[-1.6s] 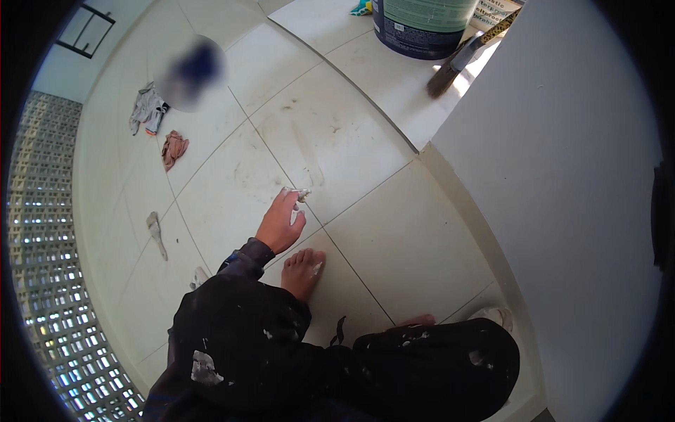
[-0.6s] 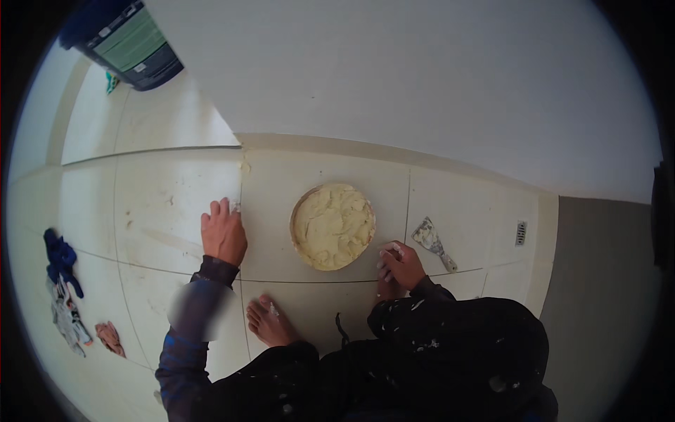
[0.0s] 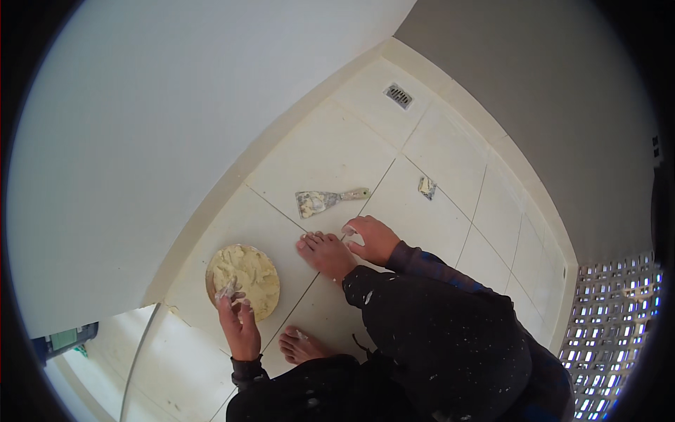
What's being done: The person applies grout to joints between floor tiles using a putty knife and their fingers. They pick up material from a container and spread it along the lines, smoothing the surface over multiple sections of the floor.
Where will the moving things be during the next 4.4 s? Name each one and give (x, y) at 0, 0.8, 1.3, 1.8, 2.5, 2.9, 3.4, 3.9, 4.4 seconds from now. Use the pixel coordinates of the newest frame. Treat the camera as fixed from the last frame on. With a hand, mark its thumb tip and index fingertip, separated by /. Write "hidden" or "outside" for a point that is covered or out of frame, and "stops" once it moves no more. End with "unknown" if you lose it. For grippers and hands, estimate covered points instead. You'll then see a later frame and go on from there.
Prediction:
round bowl of cream grout: (244, 282) (244, 282) (244, 282) (244, 282) (250, 265) (254, 285) (215, 400) (207, 418) outside
small grout-covered scraper blade: (426, 188) hidden hidden hidden (283, 244) (274, 252) (237, 302) (229, 315) (198, 392)
left hand: (247, 305)/(235, 290) (260, 322)/(239, 317) (275, 334)/(262, 323) (241, 299)/(223, 305) (250, 279)/(241, 278) (256, 307)/(247, 296) outside/(222, 421) outside outside
right hand: (351, 244)/(350, 232) (370, 219)/(369, 208) (345, 263)/(343, 255) (326, 250)/(320, 242) (298, 219)/(296, 220) (291, 222)/(285, 220) (256, 269)/(248, 262) (254, 281)/(254, 272) (216, 358)/(211, 349)

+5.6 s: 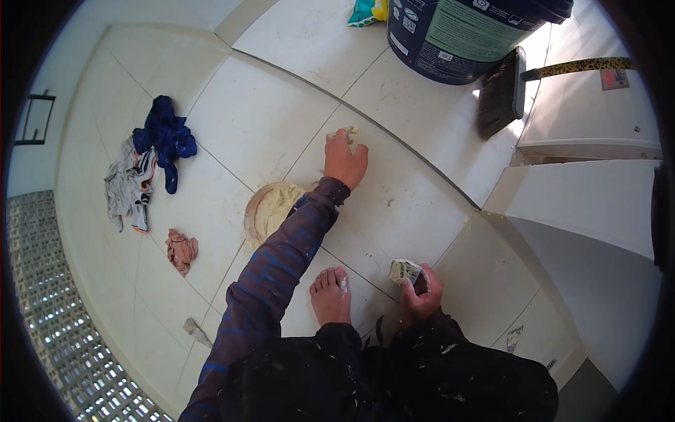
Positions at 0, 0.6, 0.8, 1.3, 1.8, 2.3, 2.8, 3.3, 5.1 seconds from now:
round bowl of cream grout: (278, 216) (278, 216) (278, 216) (278, 216) (278, 216) (278, 216) (278, 216) (278, 216) (291, 223)
small grout-covered scraper blade: (407, 273) (430, 281) (434, 282) (476, 293) (478, 290) (454, 276) (452, 275) (452, 273) (334, 110)
left hand: (358, 147)/(346, 132) (356, 133)/(349, 116) (391, 159)/(385, 140) (462, 229)/(459, 203) (452, 223)/(453, 202) (327, 128)/(337, 112) (302, 142)/(319, 132) (269, 176)/(278, 160) (277, 266)/(269, 255)
right hand: (405, 283)/(412, 270) (428, 290)/(437, 280) (432, 290)/(440, 282) (477, 298)/(478, 295) (478, 292)/(479, 289) (455, 280)/(456, 276) (454, 278)/(456, 275) (454, 276)/(457, 272) (336, 123)/(334, 116)

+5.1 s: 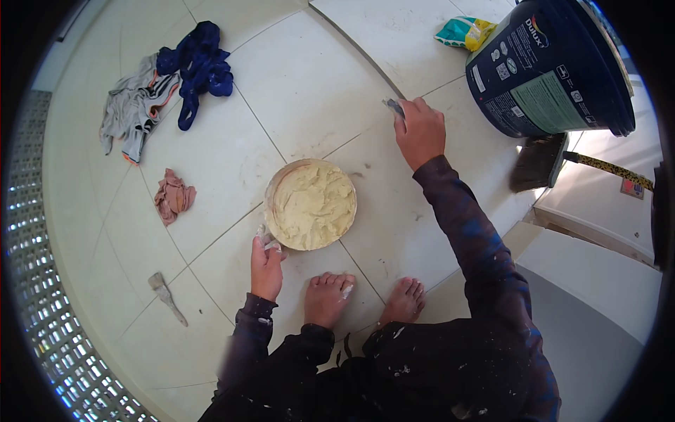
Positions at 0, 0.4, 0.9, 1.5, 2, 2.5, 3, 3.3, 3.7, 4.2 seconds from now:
round bowl of cream grout: (311, 205) (308, 205) (310, 202) (302, 195) (308, 193) (307, 195) (286, 192) (273, 167) (262, 102) (221, 91)
small grout-covered scraper blade: (395, 108) (389, 123) (374, 183) (473, 261) (463, 257) (447, 277) (409, 205) (378, 153) (367, 35) (344, 33)
left hand: (276, 245)/(269, 230) (279, 240)/(275, 224) (280, 238)/(279, 219) (263, 210)/(273, 197) (272, 207)/(277, 194) (260, 211)/(275, 199) (233, 215)/(248, 197) (220, 182)/(237, 170) (211, 108)/(230, 104) (160, 112)/(186, 117)
right hand: (392, 121)/(393, 114) (398, 134)/(396, 130) (384, 193)/(378, 180) (475, 275)/(481, 262) (458, 270)/(468, 256) (451, 288)/(453, 274) (418, 210)/(410, 205) (388, 155)/(380, 149) (379, 32)/(373, 35) (348, 24)/(347, 30)

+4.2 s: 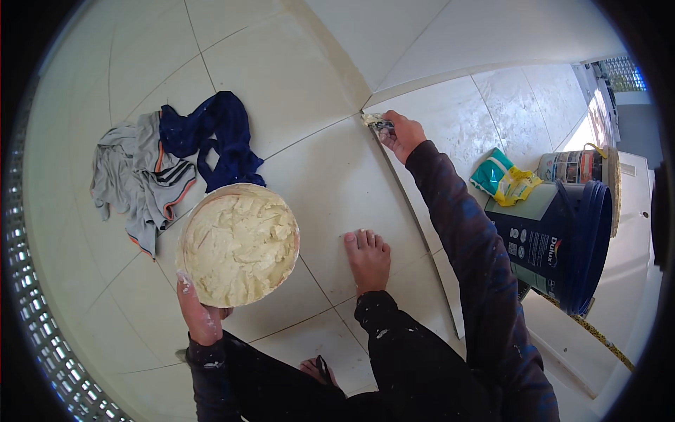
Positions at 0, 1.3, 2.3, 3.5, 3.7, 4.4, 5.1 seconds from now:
round bowl of cream grout: (238, 245) (242, 251) (248, 253) (241, 270) (246, 266) stops
small grout-covered scraper blade: (378, 124) (379, 103) (355, 120) (382, 113) (379, 122) (379, 108) (387, 111)
left hand: (178, 271)/(200, 251) (192, 285)/(201, 262) (200, 289)/(206, 268) (200, 307)/(202, 283) (204, 302)/(207, 279) (206, 295)/(208, 274) (206, 297)/(207, 276)
right hand: (385, 113)/(381, 119) (390, 97)/(385, 100) (358, 120)/(356, 121) (393, 121)/(387, 116) (389, 122)/(387, 122) (387, 105)/(389, 108) (398, 117)/(393, 116)

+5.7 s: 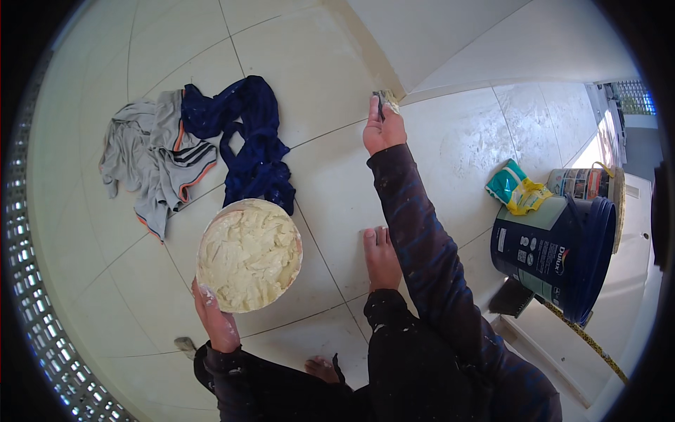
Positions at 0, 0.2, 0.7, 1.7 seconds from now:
round bowl of cream grout: (249, 255) (244, 261) (263, 261) (270, 271)
small grout-covered scraper blade: (386, 102) (401, 104) (405, 159) (364, 125)
left hand: (203, 288)/(207, 266) (199, 292)/(205, 270) (213, 283)/(217, 264) (225, 295)/(227, 275)
right hand: (390, 105)/(387, 101) (403, 113)/(399, 105) (413, 165)/(413, 166) (364, 125)/(370, 118)

